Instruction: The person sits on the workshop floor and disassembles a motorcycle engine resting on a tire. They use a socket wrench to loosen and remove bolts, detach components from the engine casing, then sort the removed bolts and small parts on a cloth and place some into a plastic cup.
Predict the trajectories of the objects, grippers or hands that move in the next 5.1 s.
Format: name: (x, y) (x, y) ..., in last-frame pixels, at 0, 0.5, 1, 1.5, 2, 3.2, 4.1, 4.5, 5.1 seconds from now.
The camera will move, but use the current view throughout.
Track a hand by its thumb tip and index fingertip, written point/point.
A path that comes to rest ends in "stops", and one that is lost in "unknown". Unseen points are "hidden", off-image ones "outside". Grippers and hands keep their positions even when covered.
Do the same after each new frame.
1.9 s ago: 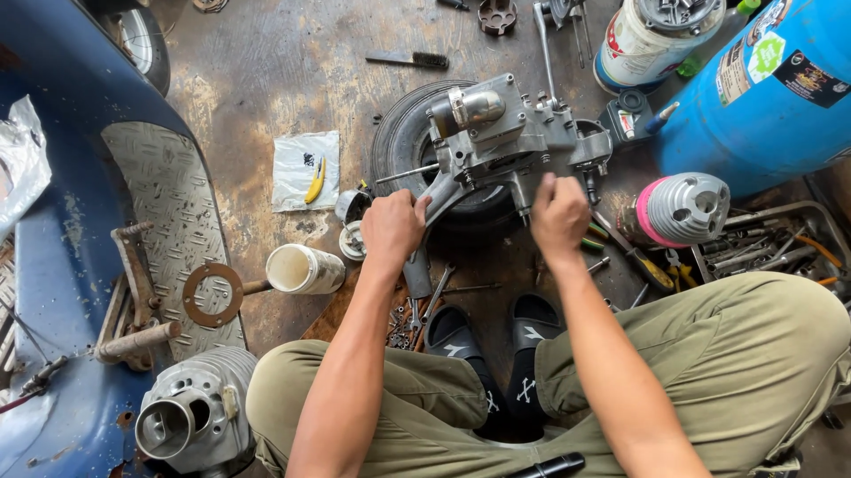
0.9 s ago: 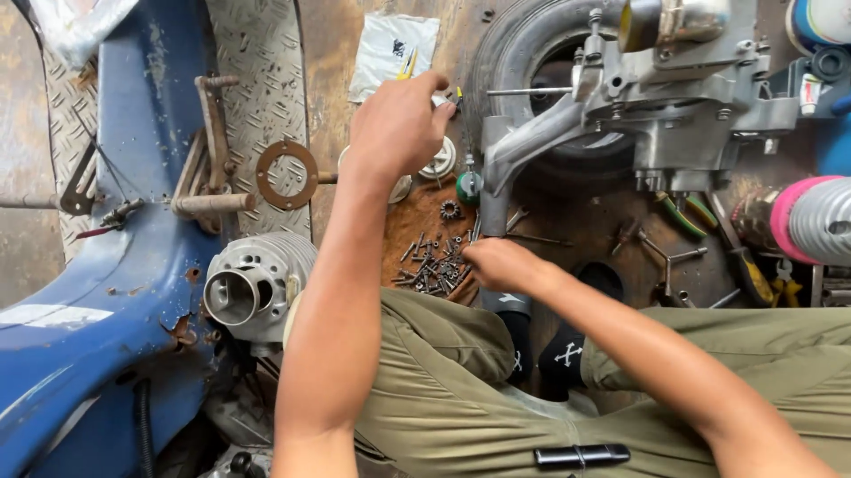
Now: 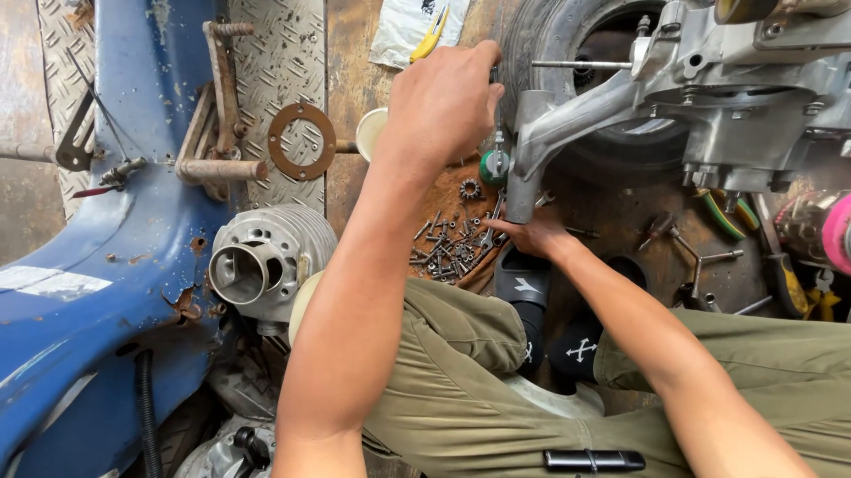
silver open-end wrench: (492, 223) (486, 231) hidden hidden hidden (582, 198) (617, 203) stops
left hand: (492, 88)/(480, 67) (491, 85)/(487, 64) (489, 84)/(485, 64) (490, 87)/(485, 68) (503, 86)/(498, 62) (493, 126)/(486, 116) (438, 296)/(441, 265) (413, 263)/(420, 247) (399, 250)/(407, 236)
right hand: (517, 228)/(485, 219) (501, 221)/(483, 213) (523, 218)/(514, 215) (543, 203)/(543, 201) (553, 221)/(545, 205) (597, 201)/(599, 206) (502, 274)/(502, 263) (480, 250)/(475, 237) (462, 222)/(460, 221)

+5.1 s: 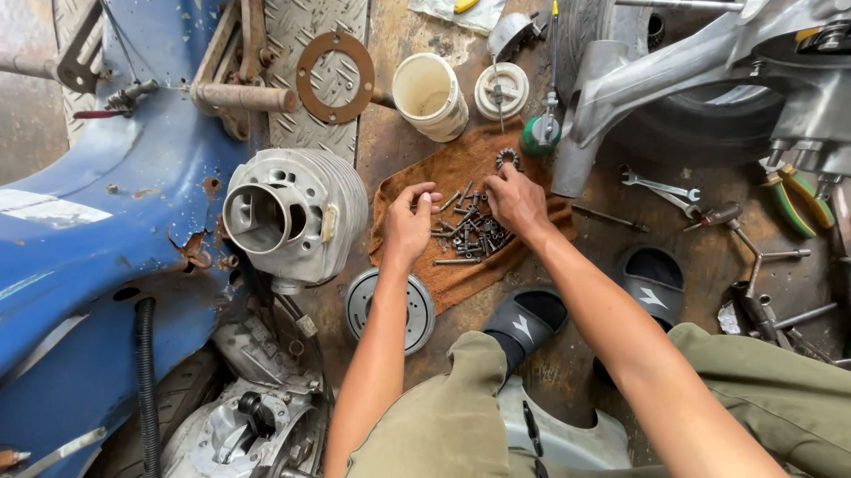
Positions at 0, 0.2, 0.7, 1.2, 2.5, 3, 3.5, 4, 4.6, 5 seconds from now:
left hand: (426, 200)/(436, 187) (433, 202)/(442, 187) (476, 217)/(482, 198) (479, 221)/(478, 205) (468, 214)/(466, 201) (477, 215)/(474, 210) (445, 196)/(449, 197) (493, 222)/(488, 202) (495, 225)/(489, 210) (493, 224)/(490, 209)
right hand: (491, 187)/(488, 186) (487, 192)/(484, 187) (490, 209)/(483, 194) (496, 214)/(485, 205) (473, 216)/(477, 200) (475, 208)/(478, 197) (494, 206)/(493, 194) (501, 219)/(493, 207) (503, 226)/(490, 210) (503, 224)/(486, 213)

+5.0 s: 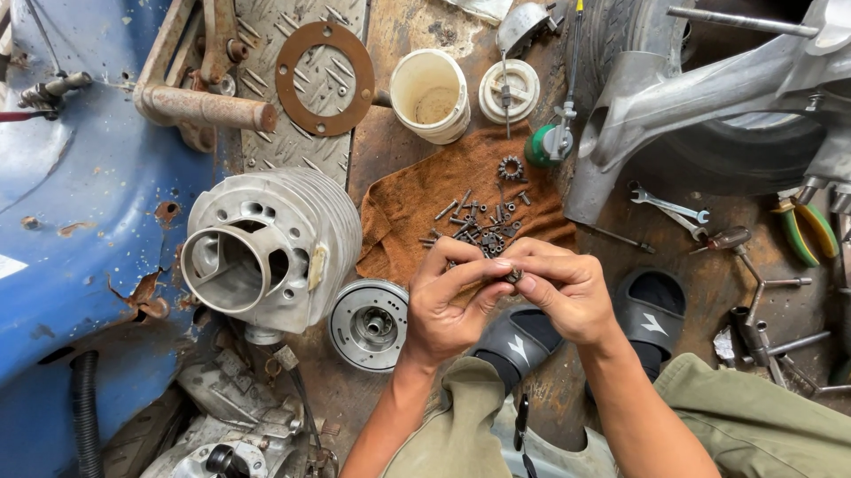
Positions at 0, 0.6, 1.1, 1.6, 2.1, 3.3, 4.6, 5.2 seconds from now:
left hand: (512, 285)/(509, 266) (504, 275)/(501, 265) stops

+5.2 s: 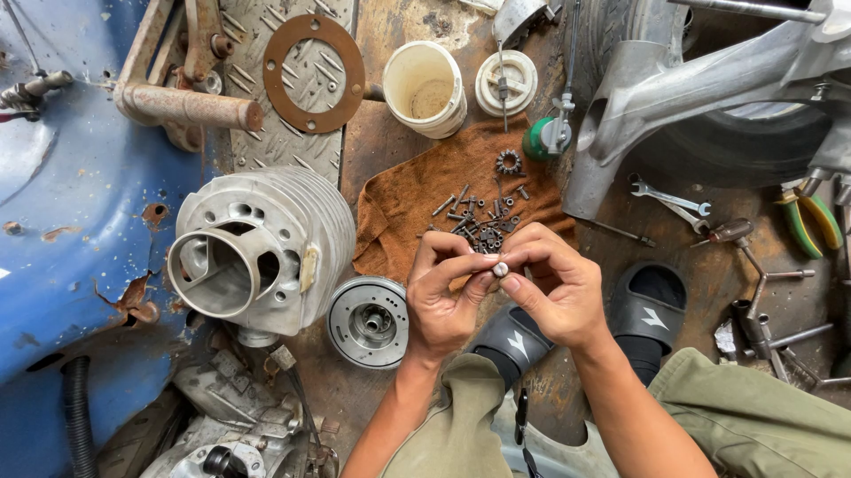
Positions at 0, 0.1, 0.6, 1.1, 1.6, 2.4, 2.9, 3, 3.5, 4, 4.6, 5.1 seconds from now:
small metal gear: (508, 162) (508, 162) (508, 162) (508, 162) (508, 162) (508, 162) (508, 162) (508, 162) (508, 162) (508, 162) (502, 157) (490, 173)
short hex-head bolt: (500, 270) (499, 268) (492, 249) (483, 248) hidden hidden (456, 169) (413, 130) (314, 105) (312, 91) stops
left hand: (494, 271)/(498, 258) (495, 272)/(496, 257) (486, 259)/(489, 248) (469, 269)/(479, 251) (464, 255)/(469, 239) (449, 223)/(453, 209) (415, 199)/(424, 186) (402, 192)/(412, 179) (368, 187)/(378, 171) (407, 210)/(409, 192) (434, 219)/(434, 208) (434, 222)/(433, 211)
right hand: (504, 276)/(503, 262) (504, 275)/(505, 264) (494, 262)/(492, 258) (488, 257)/(489, 249) (515, 220)/(519, 208) (508, 191)/(511, 180) (447, 174)/(443, 156) (395, 137)/(386, 117) (290, 100)/(266, 100) (484, 232)/(475, 221) (496, 171)/(496, 161) (488, 183)/(487, 178)

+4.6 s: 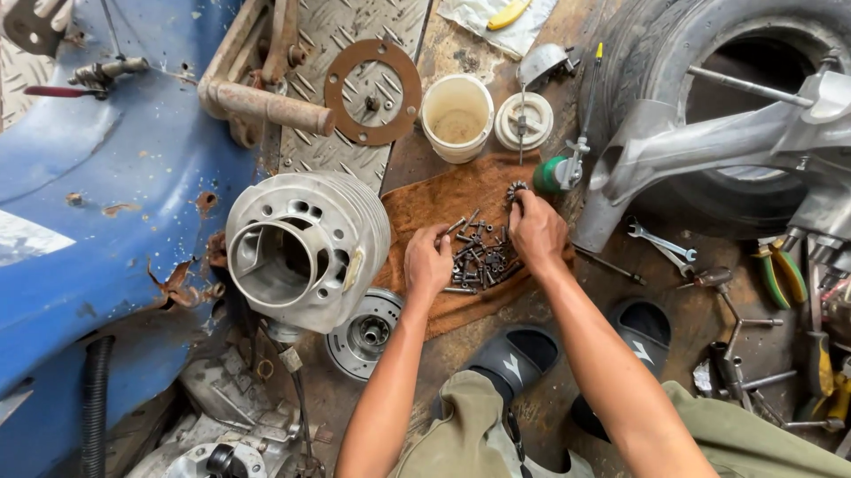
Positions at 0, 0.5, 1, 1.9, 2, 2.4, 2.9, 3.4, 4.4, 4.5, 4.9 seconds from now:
white plastic cup: (457, 118) (457, 118) (457, 118) (475, 156) (480, 156) (482, 149) (445, 159) (428, 186) (437, 188) stops
small metal gear: (516, 193) (504, 205) (512, 205) (530, 204) (515, 192) (475, 195) (437, 198) stops
pile of bolts and nuts: (480, 256) (480, 256) (480, 256) (480, 256) (480, 256) (480, 256) (480, 256) (460, 266) (502, 247) (506, 246) (485, 257)
left hand: (448, 240)/(449, 230) (448, 242)/(449, 232) (449, 242)/(449, 231) (488, 201)/(477, 198) (491, 199)/(479, 195) (480, 185)/(475, 184) (447, 198)/(441, 197) (434, 221)/(426, 215) (430, 260)/(428, 250) (437, 263)/(433, 250) (447, 269)/(440, 256)
right hand: (514, 205)/(517, 196) (508, 216)/(507, 210) (512, 216)/(515, 208) (528, 221)/(532, 210) (515, 209)/(519, 198) (494, 171)/(499, 175) (465, 226)/(454, 215) (474, 230)/(475, 221) (452, 266)/(446, 251) (457, 262)/(450, 250) (511, 245)/(506, 229)

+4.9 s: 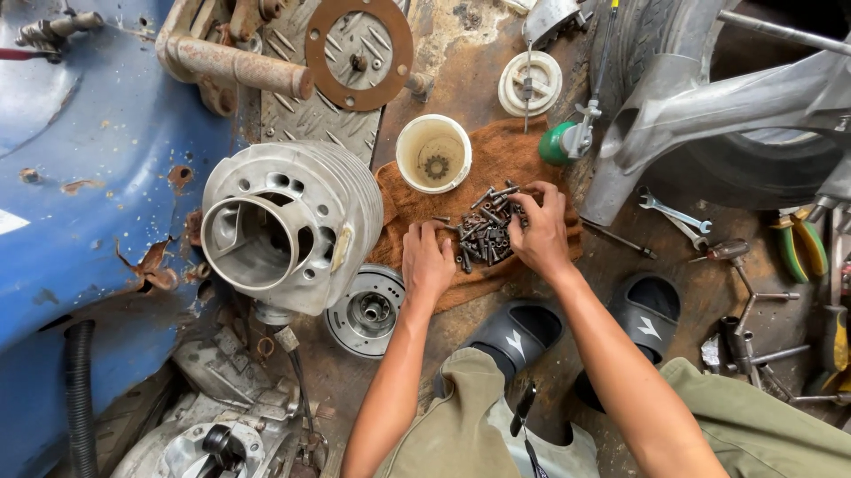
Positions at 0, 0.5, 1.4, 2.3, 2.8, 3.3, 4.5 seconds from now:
left hand: (447, 242)/(440, 228) (470, 248)/(458, 238) (478, 243)/(468, 225) (465, 239)/(457, 229) (466, 232)/(461, 222) (454, 194)/(375, 176) (490, 231)/(485, 222)
right hand: (515, 216)/(510, 198) (525, 204)/(524, 191) (501, 239)/(499, 188) (510, 204)/(511, 194) (520, 197)/(518, 189) (501, 212)/(497, 198) (490, 230)/(485, 212)

